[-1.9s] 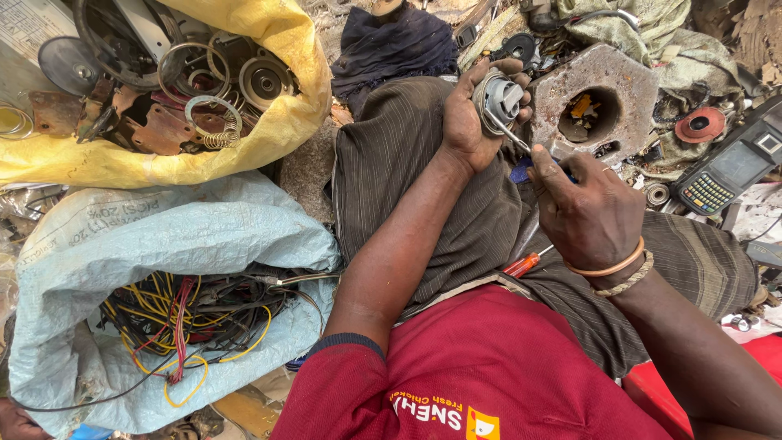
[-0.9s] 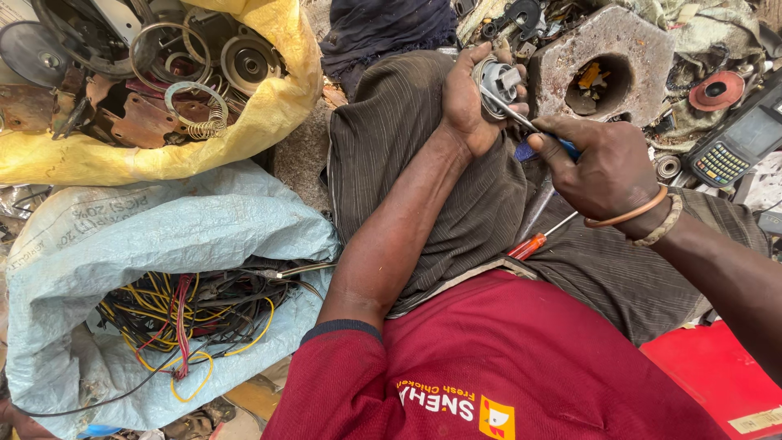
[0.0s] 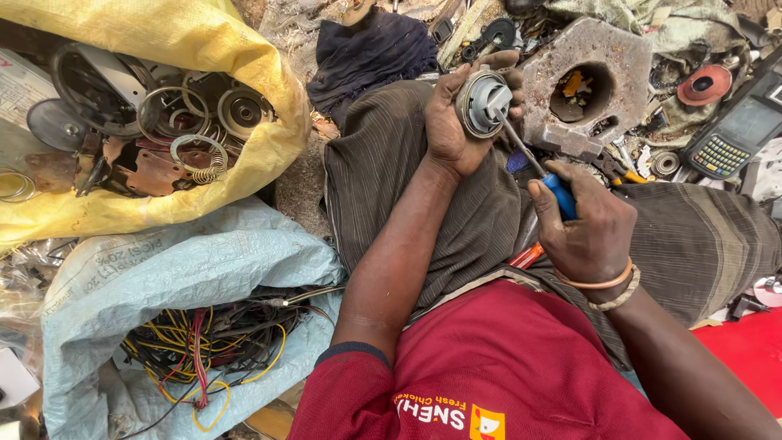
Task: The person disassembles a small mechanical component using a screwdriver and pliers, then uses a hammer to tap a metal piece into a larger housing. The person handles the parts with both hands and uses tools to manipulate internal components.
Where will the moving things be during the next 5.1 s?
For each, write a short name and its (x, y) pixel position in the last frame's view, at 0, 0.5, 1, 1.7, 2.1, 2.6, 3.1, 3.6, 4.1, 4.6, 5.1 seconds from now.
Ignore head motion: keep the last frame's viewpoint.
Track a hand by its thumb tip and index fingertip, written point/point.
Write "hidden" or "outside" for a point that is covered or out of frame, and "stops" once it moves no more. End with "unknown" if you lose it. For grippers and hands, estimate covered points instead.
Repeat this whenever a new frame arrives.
round grey metal cap: (485, 103) (492, 106) (491, 116) (491, 104) (493, 108) (487, 110) (476, 114) (470, 111) (502, 114) (499, 126) (457, 140)
blue-handled screwdriver: (546, 181) (540, 160) (532, 140) (534, 138) (527, 138) (513, 143) (517, 160) (485, 155) (572, 157) (586, 81) (614, 138)
thin silver metal ring: hidden hidden hidden hidden hidden hidden hidden hidden (490, 103) (526, 61) (213, 139)
left hand: (461, 66)/(510, 58) (470, 71)/(517, 54) (481, 76)/(517, 77) (470, 66)/(513, 58) (476, 76)/(513, 69) (467, 74)/(494, 87) (457, 79)/(481, 90) (449, 76)/(474, 83) (501, 90)/(508, 71) (482, 90)/(509, 79) (422, 100)/(493, 80)
right hand: (531, 184)/(549, 165) (531, 173)/(547, 150) (535, 159)/(541, 137) (534, 158)/(538, 137) (539, 155)/(548, 146) (518, 164)/(529, 151) (507, 160)/(508, 160) (497, 155)/(484, 171) (532, 161)/(553, 153) (532, 64)/(545, 66) (599, 127)/(605, 114)

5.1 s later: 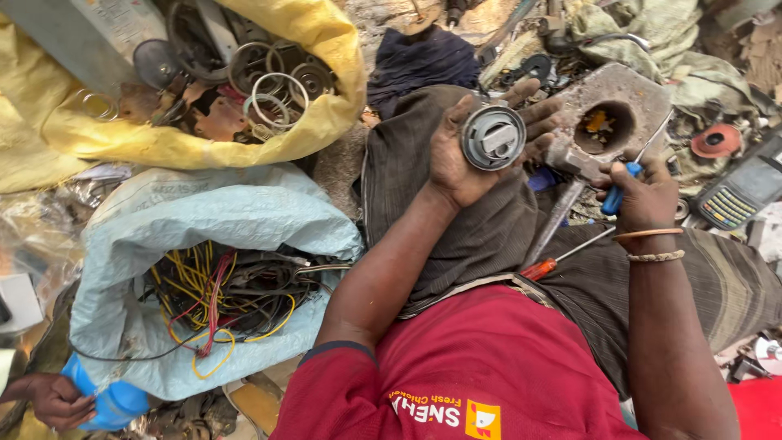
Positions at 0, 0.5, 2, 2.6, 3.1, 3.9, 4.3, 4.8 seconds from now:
round grey metal cap: (492, 137) (527, 147) hidden hidden hidden hidden hidden hidden
cylindrical metal ignition lock: hidden hidden hidden hidden hidden hidden (535, 70) (590, 174)
grey cable with white connector: (613, 38) (613, 38) (613, 38) (613, 38) (613, 36) (613, 33) outside (667, 87)
black rubber boot: hidden hidden hidden hidden hidden hidden outside (600, 159)
left hand: (468, 96)/(532, 89) (515, 108)/(566, 92) (448, 138)/(473, 152) (457, 127)/(474, 145) (530, 184)/(525, 185) (554, 26)/(555, 26) (545, 28)/(546, 50) (597, 180)/(592, 144)
right hand: (619, 159)/(624, 149) (607, 182)/(608, 167) outside (618, 227)/(598, 225) (596, 249)/(592, 236) (642, 213)/(618, 204) (636, 203)/(631, 185) (562, 202)/(582, 166)

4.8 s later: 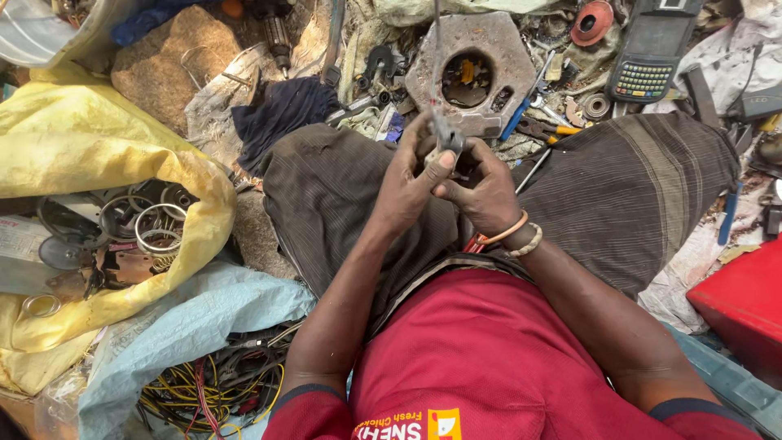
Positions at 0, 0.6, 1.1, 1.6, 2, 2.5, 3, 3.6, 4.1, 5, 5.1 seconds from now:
cylindrical metal ignition lock: (445, 147) (332, 163) (340, 172) (449, 172) (497, 209) (473, 199) (409, 190) (300, 198) (333, 205) (408, 189) (408, 188)
grey cable with white connector: (436, 49) (311, 79) (378, 107) (492, 105) (558, 152) (635, 206) (444, 151) (282, 123) (335, 134) (381, 136) (389, 133)
black rubber boot: (445, 130) (332, 140) (338, 147) (460, 148) (446, 154) (430, 161) (417, 167) (293, 173) (331, 178) (417, 162) (418, 162)
yellow-handled pliers: (550, 131) (550, 131) (550, 131) (550, 131) (550, 131) (550, 131) (550, 131) (550, 131) (536, 157) (503, 221) (488, 212)
left hand: (445, 153)/(436, 116) (357, 161)/(340, 152) (364, 170)/(342, 147) (468, 192)/(451, 146) (482, 218)/(475, 215) (460, 198)/(450, 202) (417, 201)/(398, 191) (335, 184)/(310, 190) (363, 194)/(341, 197) (409, 189)/(392, 172) (407, 195)/(388, 171)
right hand: (430, 187)/(441, 140) (539, 150)/(548, 159) (732, 165)/(738, 174) (719, 176)/(738, 180) (502, 250)/(515, 207) (470, 226)/(483, 192) (506, 165)/(518, 153) (521, 163)/(529, 167) (555, 140)/(561, 123) (491, 222)/(477, 202) (488, 225)/(476, 206)

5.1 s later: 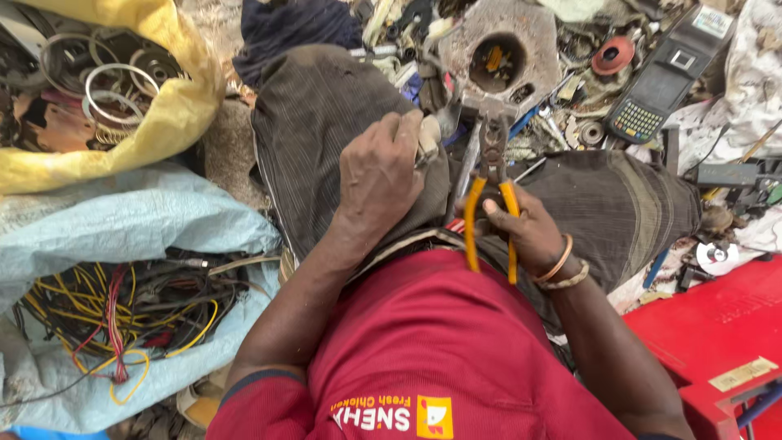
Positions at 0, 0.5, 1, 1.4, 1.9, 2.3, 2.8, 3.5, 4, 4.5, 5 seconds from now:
cylindrical metal ignition lock: (430, 137) (445, 128) (457, 119) (452, 143) (462, 155) (432, 150) (357, 114) (147, 320) (170, 356) (132, 332) (184, 311)
grey cable with white connector: (437, 67) (470, 56) (488, 52) (473, 83) (439, 81) (574, 59) (370, 76) (39, 322) (141, 309) hidden hidden
black rubber boot: (450, 112) (468, 108) (484, 107) (486, 131) (545, 162) (589, 109) (448, 132) hidden hidden hidden hidden
yellow-handled pliers: (492, 189) (493, 163) (506, 159) (501, 189) (522, 206) (571, 176) (479, 207) (683, 111) (705, 193) (720, 230) hidden
left hand: (425, 146)/(417, 112) (425, 140)/(424, 103) (438, 124)/(429, 126) (442, 153)/(429, 142) (481, 181)/(479, 160) (463, 168)/(455, 148) (399, 123)/(386, 99) (161, 341)/(158, 329) (185, 371)/(181, 346) (158, 336)/(139, 322) (227, 306)/(179, 285)
right hand: (487, 203)/(475, 184) (487, 179)/(502, 121) (492, 174)/(502, 150) (492, 220)/(476, 199) (520, 254)/(501, 252) (562, 209)/(534, 190) (498, 237)/(455, 207) (658, 142)/(647, 99) (723, 178)/(730, 149) (716, 210)/(721, 191) (645, 152)/(651, 137)

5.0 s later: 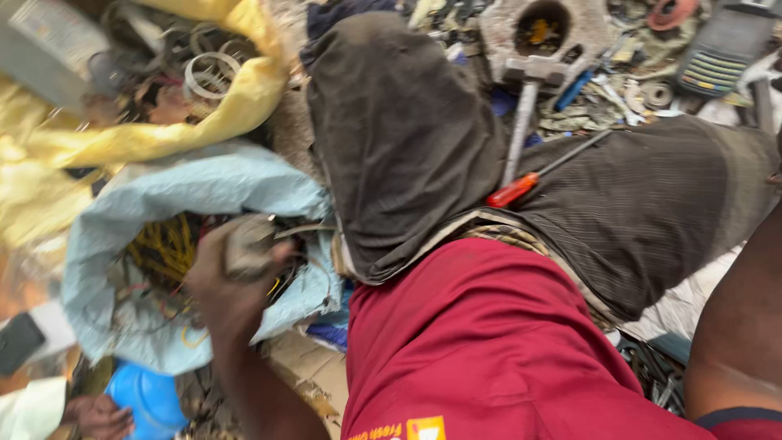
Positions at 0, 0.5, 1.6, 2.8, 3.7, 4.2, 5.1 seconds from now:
cylindrical metal ignition lock: (250, 247) (485, 117) (496, 27) (504, 18) stops
metal-handled hammer: (525, 108) (525, 108) (525, 108) (539, 109) (536, 115) (543, 102) (546, 107)
left hand: (287, 250)/(248, 227) (498, 137)/(503, 81) (496, 50)/(488, 17) (444, 44)/(437, 40) outside outside (546, 14)/outside
right hand: (719, 77)/(725, 62) (532, 145)/(541, 108) (534, 101)/(541, 101) (517, 119)/(526, 130) (520, 134)/(537, 124) (536, 109)/(533, 120) (547, 113)/(535, 120)

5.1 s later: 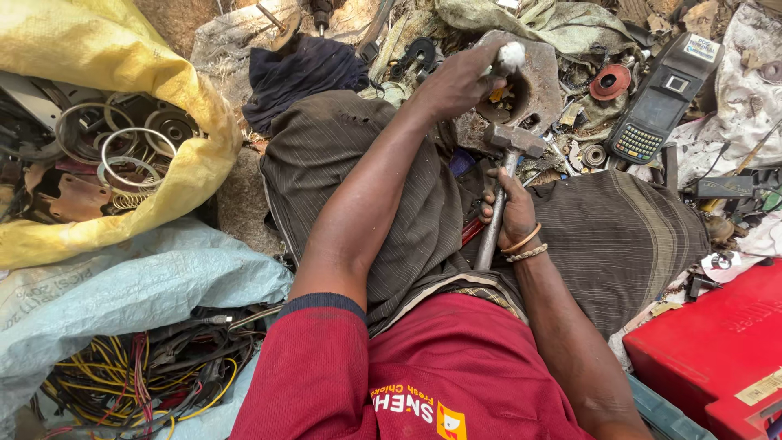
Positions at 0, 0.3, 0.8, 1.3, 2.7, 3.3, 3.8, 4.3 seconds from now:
cylindrical metal ignition lock: (468, 82) (468, 82) (472, 84) (480, 82) (480, 82) (480, 82) (486, 78) (508, 94)
metal-handled hammer: (507, 174) (499, 175) (499, 186) (499, 186) (550, 53) (524, 175) (511, 207) (511, 207)
steel chisel: (508, 59) (460, 36) (463, 14) (491, 21) (488, 51) (461, 47) (461, 53) (437, 58)
left hand: (505, 77)/(508, 53) (461, 10)/outside (472, 14)/outside (497, 50)/(487, 9) (485, 67)/(492, 52) (479, 67)/(457, 57) (457, 61)/(454, 52) (125, 204)/(98, 207)
right hand: (504, 171)/(492, 174) (486, 156)/(520, 136) (474, 98)/(485, 36) (498, 118)/(516, 94) (526, 88)/(570, 32) (513, 177)/(516, 163) (468, 101)/(480, 67) (507, 91)/(511, 65)

